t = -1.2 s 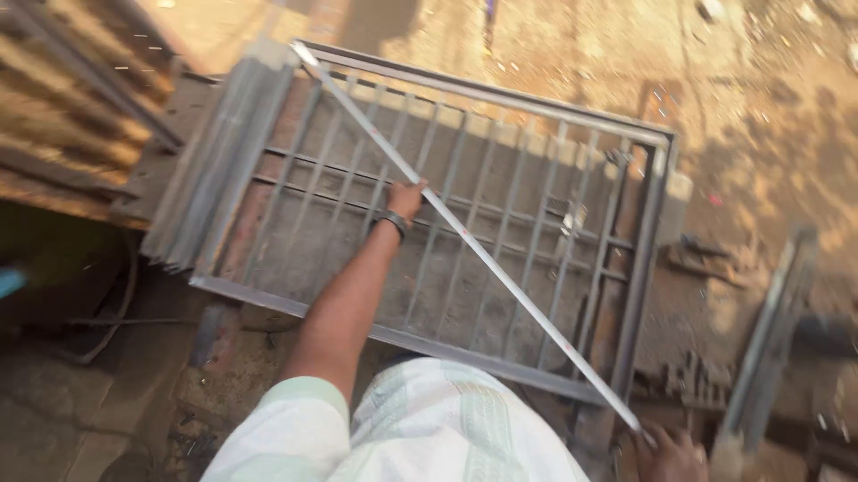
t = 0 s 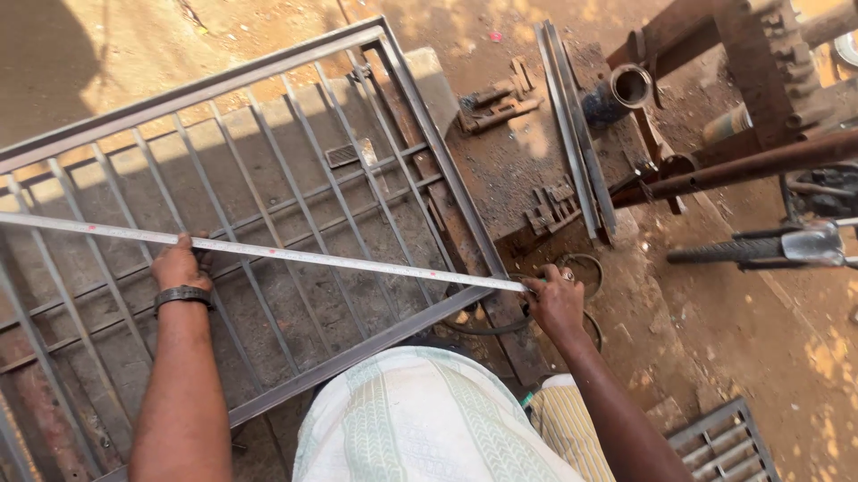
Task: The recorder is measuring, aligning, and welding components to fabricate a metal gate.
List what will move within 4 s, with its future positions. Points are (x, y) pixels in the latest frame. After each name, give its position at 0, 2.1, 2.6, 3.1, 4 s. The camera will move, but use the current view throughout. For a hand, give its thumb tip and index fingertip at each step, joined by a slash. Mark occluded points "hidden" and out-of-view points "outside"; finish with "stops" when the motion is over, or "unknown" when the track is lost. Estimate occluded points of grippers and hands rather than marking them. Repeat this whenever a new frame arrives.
steel measuring tape: (275, 253) (219, 317) (238, 287) (244, 309) (164, 325)
right hand: (526, 297)/(527, 286) (234, 271)/(236, 282) (281, 179)/(281, 190) (296, 180)/(297, 192) (277, 172)/(288, 182)

